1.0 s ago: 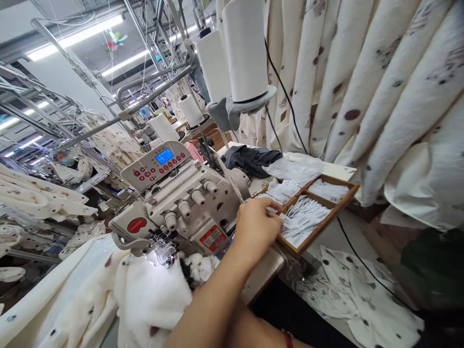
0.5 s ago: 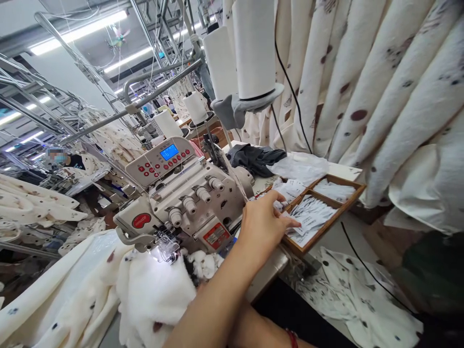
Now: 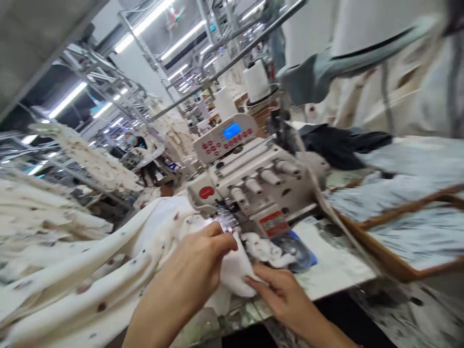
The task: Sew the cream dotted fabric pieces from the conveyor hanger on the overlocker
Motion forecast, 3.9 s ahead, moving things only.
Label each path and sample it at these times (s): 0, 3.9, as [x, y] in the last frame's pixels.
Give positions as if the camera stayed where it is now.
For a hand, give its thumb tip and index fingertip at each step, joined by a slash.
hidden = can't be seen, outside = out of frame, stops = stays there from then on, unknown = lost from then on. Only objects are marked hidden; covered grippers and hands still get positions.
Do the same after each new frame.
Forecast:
cream dotted fabric pieces on hanger: [149, 251] outside
left hand: [228, 245]/[245, 255] outside

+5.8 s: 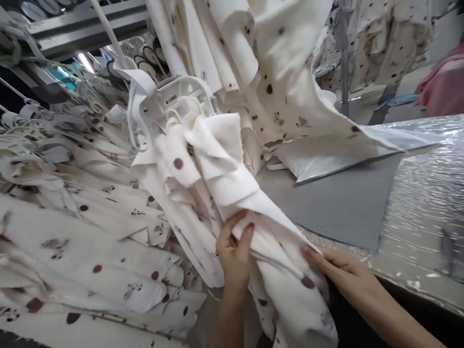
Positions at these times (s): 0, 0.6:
left hand: [244, 228]/[236, 218] [286, 289]/[270, 264]
right hand: [307, 255]/[306, 273] [308, 279]/[314, 295]

